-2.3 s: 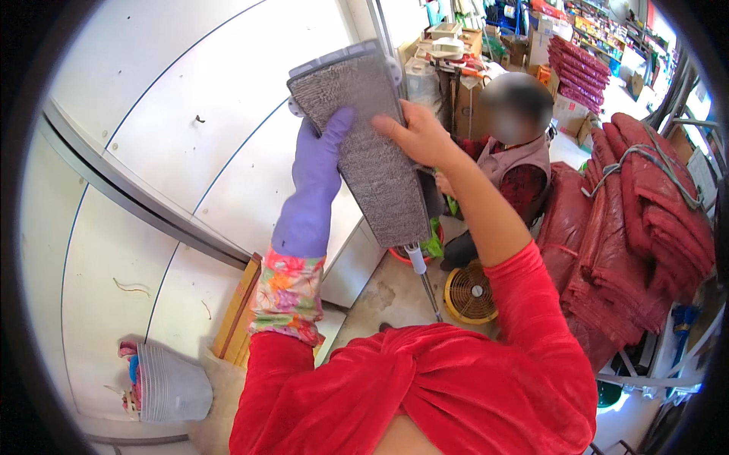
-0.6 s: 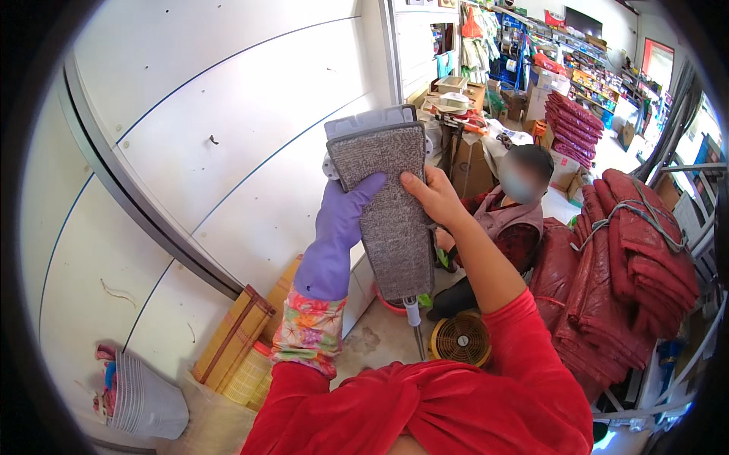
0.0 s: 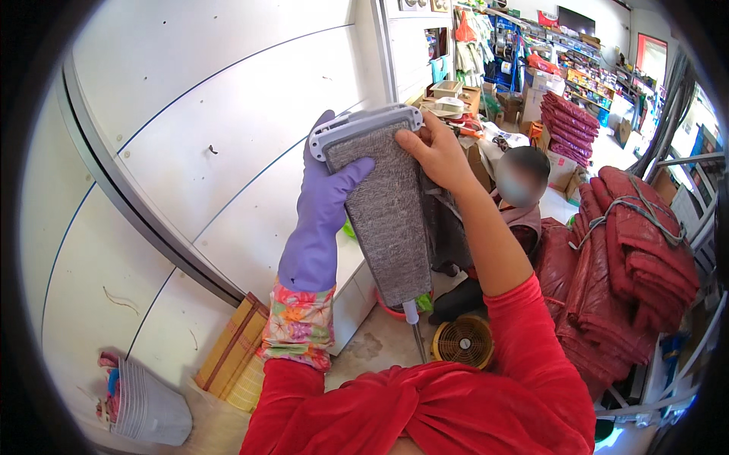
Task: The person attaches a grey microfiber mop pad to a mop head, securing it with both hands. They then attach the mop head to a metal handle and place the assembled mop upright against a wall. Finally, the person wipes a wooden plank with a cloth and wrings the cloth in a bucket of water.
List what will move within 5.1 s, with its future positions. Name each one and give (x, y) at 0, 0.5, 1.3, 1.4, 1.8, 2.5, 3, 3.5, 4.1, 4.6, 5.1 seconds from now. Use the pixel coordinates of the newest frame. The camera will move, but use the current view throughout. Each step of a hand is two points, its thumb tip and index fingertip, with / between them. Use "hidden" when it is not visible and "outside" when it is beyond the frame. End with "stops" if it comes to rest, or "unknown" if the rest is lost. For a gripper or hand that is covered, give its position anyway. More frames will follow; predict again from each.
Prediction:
flat mop with metal handle: (387, 222) (389, 225) (382, 227) (383, 227) (380, 217) (352, 222) (359, 226) (369, 229) (373, 221) (379, 227) (384, 224)
grey microfiber mop pad: (385, 214) (389, 217) (378, 223) (379, 224) (367, 227) (339, 256) (342, 246) (351, 236) (357, 235) (376, 221) (382, 221)
dark grey cloth: (447, 227) (435, 207) (445, 226) (443, 227) (436, 232) (420, 300) (413, 294) (421, 295) (416, 276) (431, 257) (432, 236)
left hand: (369, 160)/(334, 122) (373, 150)/(333, 118) (349, 161)/(341, 122) (346, 160)/(339, 126) (321, 156)/(335, 142) (312, 177)/(327, 162) (312, 183)/(326, 169) (319, 180)/(331, 167) (309, 163)/(336, 148) (356, 163)/(315, 135) (352, 163)/(313, 125)
right hand: (400, 136)/(403, 129) (400, 139)/(401, 119) (410, 149)/(397, 108) (407, 150)/(397, 108) (378, 162)/(370, 113) (362, 250)/(361, 232) (369, 243)/(364, 228) (381, 249)/(375, 232) (381, 233)/(374, 220) (387, 168)/(406, 152) (406, 148)/(405, 153)

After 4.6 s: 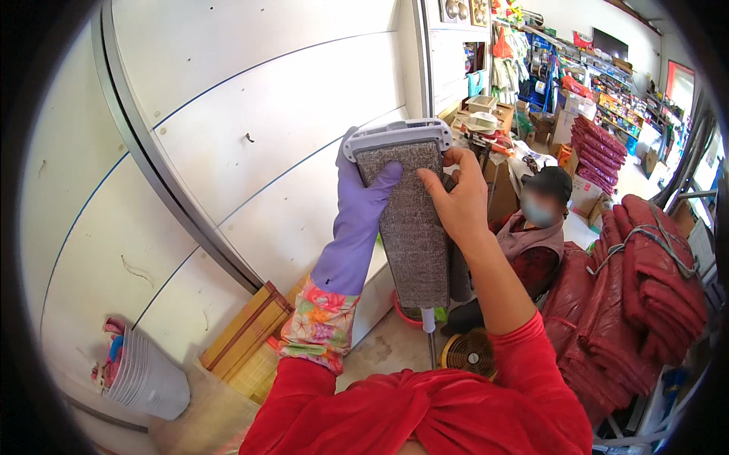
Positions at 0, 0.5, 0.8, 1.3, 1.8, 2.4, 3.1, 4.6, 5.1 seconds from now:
grey microfiber mop pad: (410, 222) (416, 222) (420, 231) (422, 224) (424, 226) (419, 233) (422, 233) (418, 231) (409, 236)
dark grey cloth: (458, 262) (460, 242) (464, 253) (467, 253) (465, 254) (460, 231) (456, 228) (458, 245) (437, 230)
left hand: (398, 164)/(359, 134) (395, 164)/(359, 124) (385, 142)/(375, 128) (402, 148)/(373, 130) (411, 162)/(370, 124) (407, 168)/(364, 121) (416, 190)/(364, 125) (402, 176)/(355, 141) (373, 171)/(370, 165)
right hand: (425, 173)/(444, 160) (445, 156)/(443, 161) (439, 162)/(450, 170) (439, 153)/(454, 154) (442, 144)/(453, 150) (433, 159)/(437, 158) (437, 158)/(443, 159) (437, 156)/(444, 171) (417, 172)/(426, 178)

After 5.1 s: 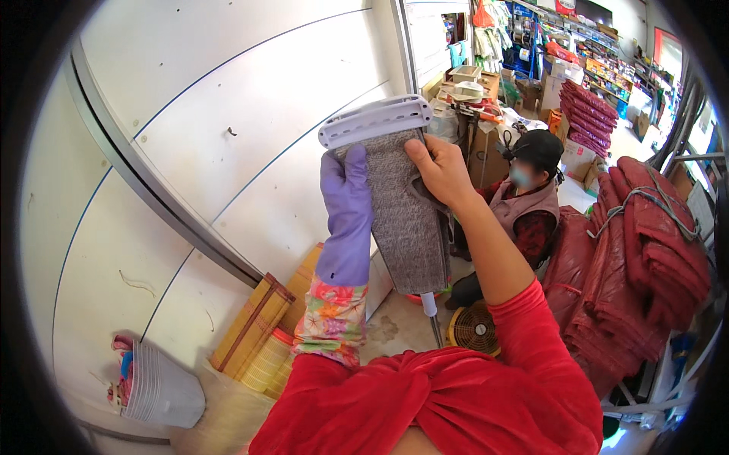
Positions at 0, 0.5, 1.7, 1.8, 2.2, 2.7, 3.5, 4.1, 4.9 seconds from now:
flat mop with metal handle: (403, 216) (409, 216) (402, 227) (401, 224) (390, 223) (392, 214) (338, 179) (333, 185) (358, 200)
grey microfiber mop pad: (402, 210) (407, 212) (400, 218) (399, 219) (388, 214) (391, 209) (312, 163) (330, 203) (351, 197)
dark grey cloth: (431, 202) (448, 219) (438, 206) (438, 209) (440, 233) (441, 237) (414, 281) (405, 288) (407, 249)
left hand: (357, 147)/(354, 142) (358, 139)/(355, 137) (353, 130)/(325, 99) (353, 130)/(322, 99) (348, 139)/(337, 135) (342, 143)/(336, 136) (337, 156)/(278, 142) (247, 111)/(244, 108) (302, 156)/(317, 156)
right hand: (404, 143)/(414, 150) (404, 137)/(412, 144) (408, 125)/(420, 83) (408, 122)/(419, 82) (383, 141)/(413, 85) (382, 140)/(420, 91) (357, 232)/(350, 171) (344, 235)/(342, 178) (350, 175)/(372, 146)

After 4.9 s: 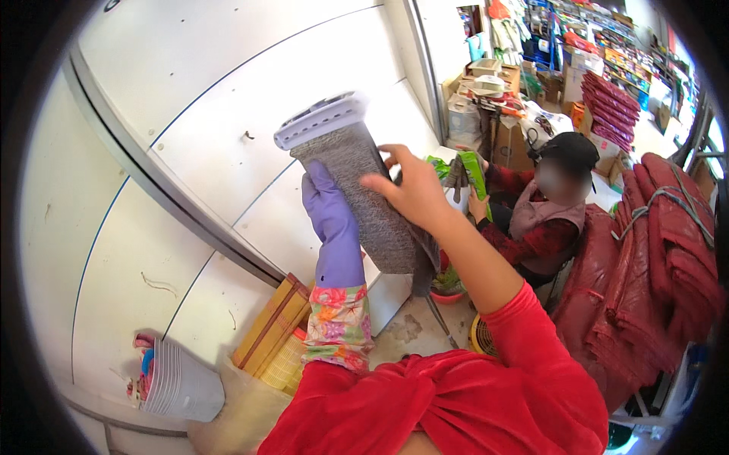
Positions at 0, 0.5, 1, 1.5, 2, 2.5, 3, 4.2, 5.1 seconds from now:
flat mop with metal handle: (374, 205) (414, 191) (415, 193) (421, 187) (420, 186) (422, 179) (419, 180) (347, 171) (333, 183)
grey microfiber mop pad: (367, 202) (412, 191) (413, 187) (418, 177) (414, 177) (417, 168) (414, 167) (298, 134) (271, 138)
dark grey cloth: (424, 256) (469, 236) (466, 238) (468, 233) (473, 255) hidden hidden (431, 286) (419, 293)
left hand: (315, 162)/(332, 160) (372, 130)/(366, 125) (379, 156)/(378, 155) (397, 176)/(389, 171) (405, 203)/(402, 197) (417, 224)/(416, 221) (420, 235)/(418, 234) (301, 197)/(311, 176) (324, 187)/(296, 167)
right hand: (363, 181)/(387, 149) (417, 120)/(438, 135) (429, 113)/(439, 129) (443, 129)/(442, 134) (440, 156)/(450, 162) (447, 193)/(457, 196) (448, 226)/(458, 228) (385, 238)/(393, 226) (365, 244)/(373, 227)

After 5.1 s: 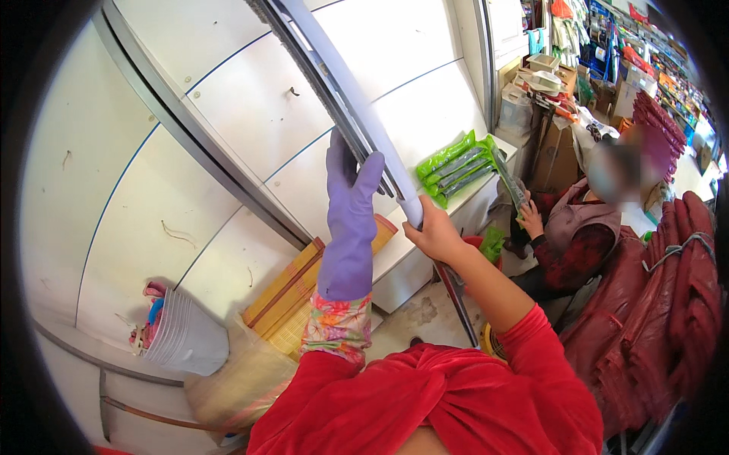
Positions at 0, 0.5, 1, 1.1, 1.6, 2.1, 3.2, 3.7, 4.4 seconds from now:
flat mop with metal handle: (382, 154) (363, 158) (357, 157) (358, 157) (361, 159) (356, 181) outside outside (501, 52)
grey microfiber mop pad: (321, 97) (308, 93) (301, 95) (302, 95) (301, 94) (297, 107) outside hidden hidden
dark grey cloth: (451, 284) (441, 266) (436, 267) (437, 267) (428, 273) (426, 271) (475, 80) (529, 20) (514, 50)
left hand: (375, 157)/(344, 131) (347, 144)/(321, 141) (343, 146)/(309, 145) (344, 146)/(310, 145) (344, 142)/(304, 142) (356, 156)/(297, 149) (386, 209)/(376, 189) (414, 187)/(406, 173) (418, 178)/(412, 171)
right hand: (405, 224)/(415, 207) (392, 228)/(391, 215) (385, 233)/(381, 220) (385, 233)/(382, 220) (384, 236)/(378, 226) (375, 238)/(370, 228) outside/(449, 9) outside outside

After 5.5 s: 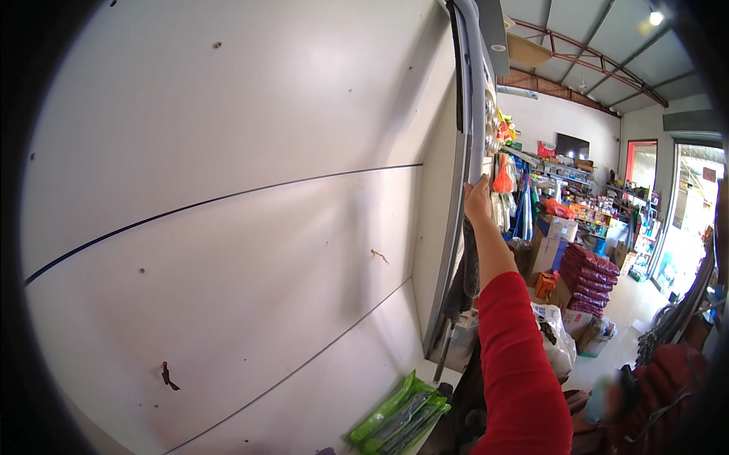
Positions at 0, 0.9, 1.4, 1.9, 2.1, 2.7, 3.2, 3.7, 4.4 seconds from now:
flat mop with metal handle: (474, 159) (473, 183) (472, 216) (477, 193) (480, 193) (477, 197) (463, 231) (440, 352) (508, 320)
grey microfiber mop pad: (459, 74) (461, 88) (463, 86) (465, 85) (469, 85) (465, 87) hidden hidden hidden
dark grey cloth: (464, 273) (457, 296) (459, 313) (459, 309) (462, 308) (459, 309) (449, 306) (460, 300) (521, 308)
left hand: outside/(329, 449) outside/(333, 454) outside outside/(338, 452) outside outside outside outside outside/(370, 449)
right hand: (468, 183)/(487, 174) (460, 236)/(479, 221) (462, 245)/(482, 231) (465, 254)/(469, 243) (468, 258)/(468, 250) (463, 253)/(473, 237) (450, 243)/(458, 234) (458, 222)/(467, 224) (528, 240)/(532, 235)

